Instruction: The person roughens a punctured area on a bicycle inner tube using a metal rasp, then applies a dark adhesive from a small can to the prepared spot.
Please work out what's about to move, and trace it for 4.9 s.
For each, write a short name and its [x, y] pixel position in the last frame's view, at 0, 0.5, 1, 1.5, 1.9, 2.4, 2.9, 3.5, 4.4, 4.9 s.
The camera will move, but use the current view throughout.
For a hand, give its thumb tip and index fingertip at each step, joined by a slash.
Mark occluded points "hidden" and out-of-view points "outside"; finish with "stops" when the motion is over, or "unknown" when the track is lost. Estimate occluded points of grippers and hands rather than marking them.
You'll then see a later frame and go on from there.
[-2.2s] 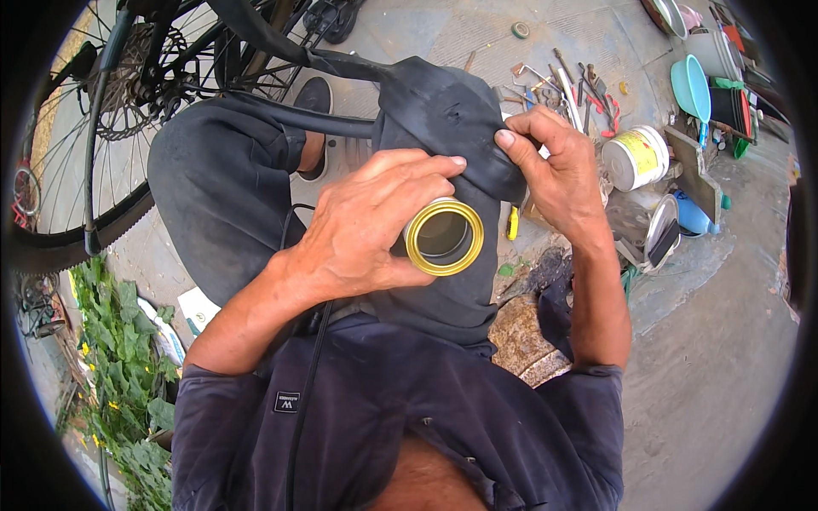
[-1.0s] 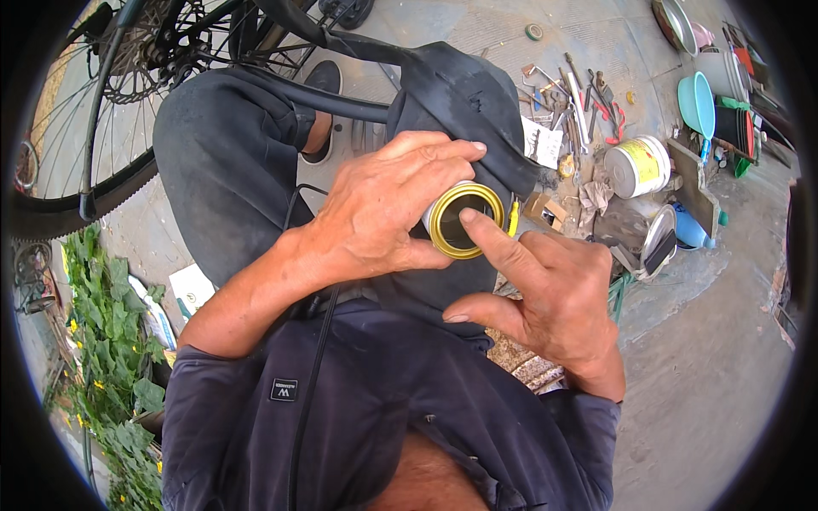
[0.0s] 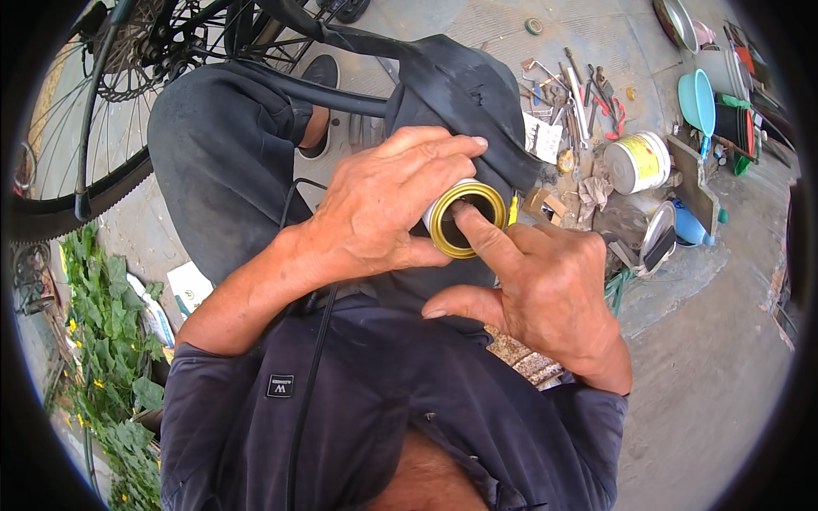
left hand: [443, 233]/[468, 170] [444, 237]/[470, 171] [444, 247]/[472, 173] [456, 244]/[478, 168] [455, 244]/[477, 172] [459, 242]/[478, 170] [450, 243]/[470, 174] [457, 240]/[475, 170] stops
right hand: [442, 318]/[469, 215] [650, 186]/[484, 221] [534, 154]/[508, 103] [467, 187]/[481, 107] [478, 182]/[502, 104] [461, 193]/[476, 110] [519, 284]/[535, 180] [439, 325]/[477, 214] [482, 187]/[487, 114] [482, 147]/[486, 83]

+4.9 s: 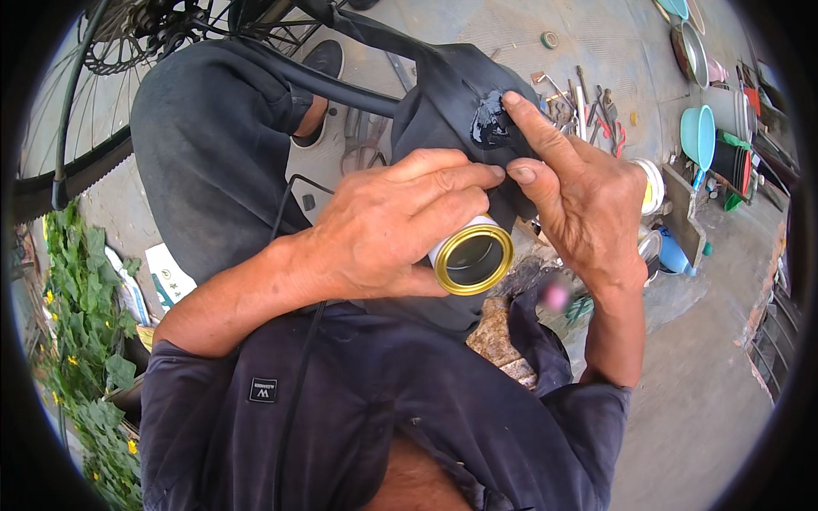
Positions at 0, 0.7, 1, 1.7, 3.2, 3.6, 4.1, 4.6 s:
right hand: [498, 174]/[512, 106] [490, 223]/[523, 138] [482, 216]/[511, 131] [479, 366]/[496, 254] [488, 205]/[516, 112] [488, 211]/[512, 119] [486, 197]/[519, 107] [468, 390]/[478, 264]

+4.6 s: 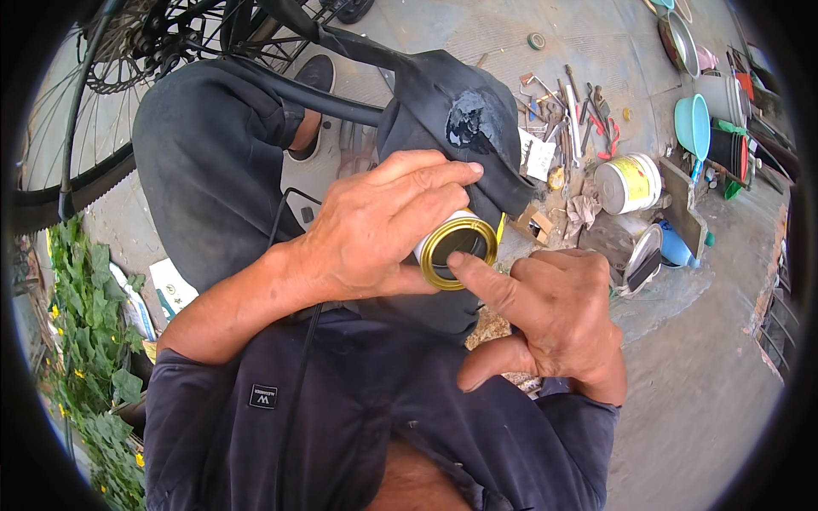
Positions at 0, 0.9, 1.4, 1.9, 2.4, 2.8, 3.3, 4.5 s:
right hand: [461, 388]/[462, 260] [485, 226]/[507, 130] [466, 202]/[489, 106] [467, 184]/[488, 100] [460, 203]/[470, 110] [478, 200]/[485, 106] [489, 225]/[497, 136] [507, 129]/[518, 124]

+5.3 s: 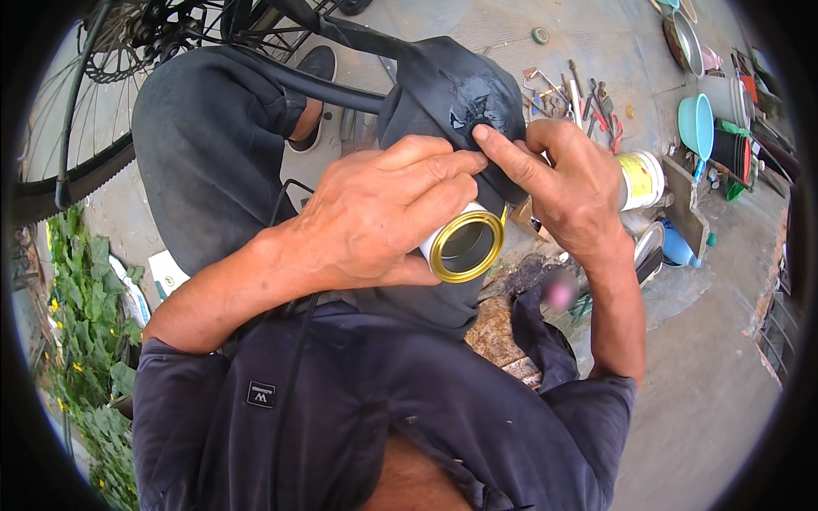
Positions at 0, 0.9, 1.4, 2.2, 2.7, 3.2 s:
right hand: [525, 168]/[482, 133] [517, 165]/[461, 131] [527, 147]/[487, 99] [513, 172]/[474, 134] [529, 142]/[491, 96] [506, 140]/[469, 100]

